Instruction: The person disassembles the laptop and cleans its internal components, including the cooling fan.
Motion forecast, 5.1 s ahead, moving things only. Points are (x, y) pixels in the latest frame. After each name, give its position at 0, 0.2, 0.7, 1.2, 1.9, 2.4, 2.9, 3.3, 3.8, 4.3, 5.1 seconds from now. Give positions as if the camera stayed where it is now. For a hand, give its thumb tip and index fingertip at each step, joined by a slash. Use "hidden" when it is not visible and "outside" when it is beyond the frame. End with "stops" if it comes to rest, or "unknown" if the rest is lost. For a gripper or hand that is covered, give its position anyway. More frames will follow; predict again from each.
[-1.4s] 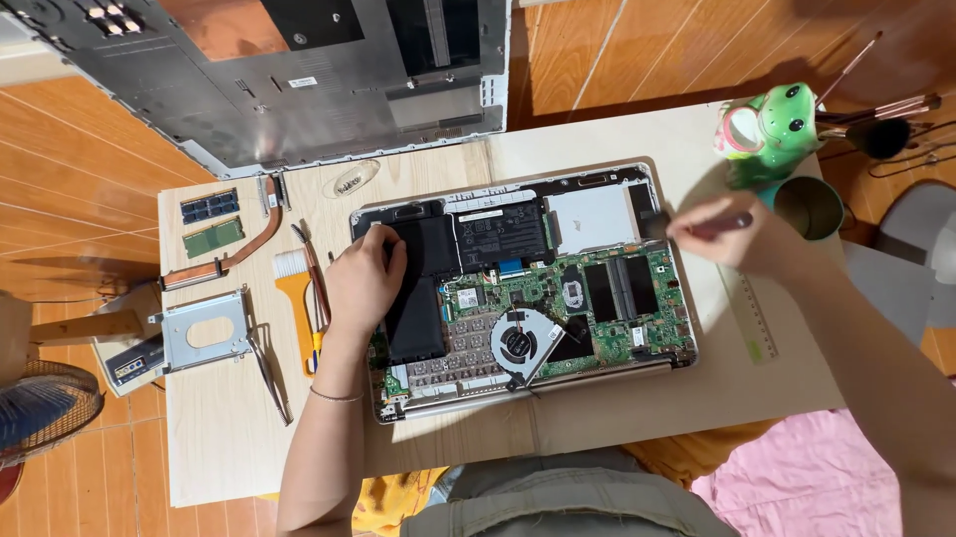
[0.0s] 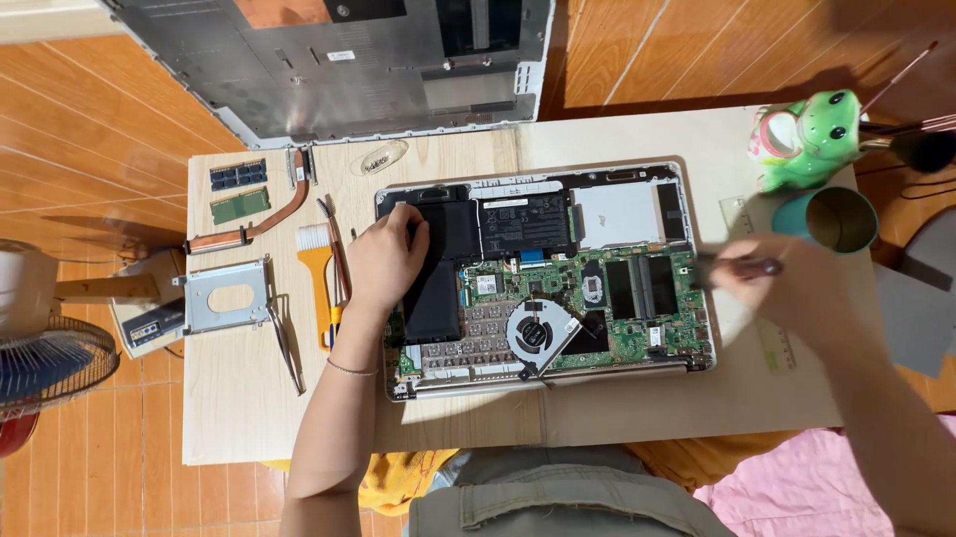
makeup brush with dark red handle: (736, 270) (785, 259) (805, 274) (812, 332) (705, 336) (528, 384) (291, 342) (304, 317) stops
silver laptop cooling fan: (541, 333) (541, 333) (541, 333) (541, 333) (541, 333) (541, 333) (541, 333) (541, 333) (540, 327) (539, 325) (529, 302)
left hand: (425, 224)/(415, 225) (424, 221)/(415, 222) (424, 223)/(414, 223) (426, 222)/(415, 221) (484, 267)/(477, 249) (461, 411)/(478, 391) (307, 375)/(290, 351) (329, 365)/(303, 335) (492, 358)/(496, 324) (500, 358)/(507, 325) (501, 323)/(486, 318)
right hand: (720, 273)/(718, 261) (733, 259)/(723, 247) (763, 264)/(762, 259) (778, 339)/(780, 330) (679, 352)/(701, 348) (583, 387)/(605, 364) (591, 336)/(586, 308) (578, 360)/(567, 299) (574, 343)/(566, 301) (575, 343)/(573, 320) (585, 303)/(579, 264)

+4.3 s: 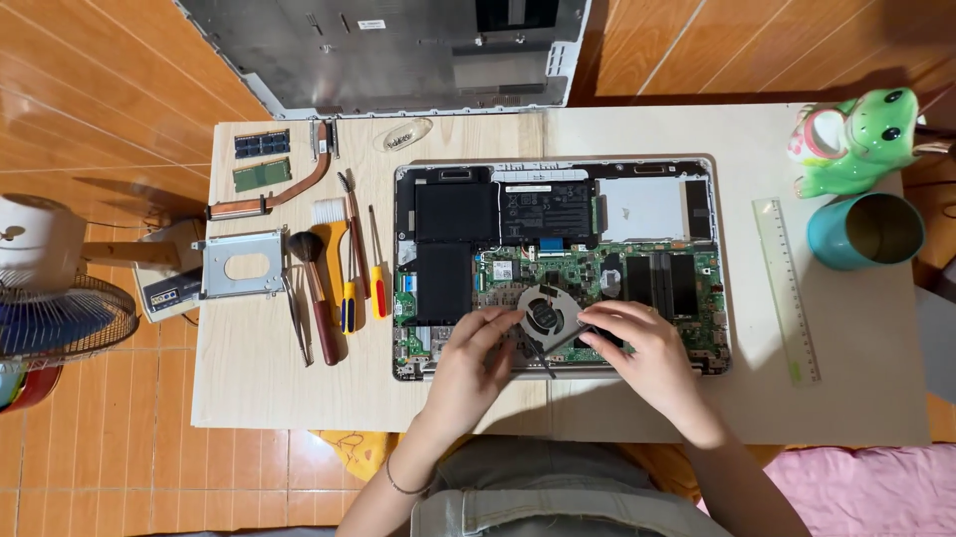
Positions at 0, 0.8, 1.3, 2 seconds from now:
silver laptop cooling fan: (550, 316) (542, 293) (503, 290) (514, 302)
left hand: (508, 347)/(517, 314) (511, 311)/(497, 305) (489, 312)/(444, 263) (483, 320)/(478, 294)
right hand: (585, 337)/(585, 314) (598, 297)/(595, 257) (577, 303)/(569, 274) (576, 314)/(564, 288)

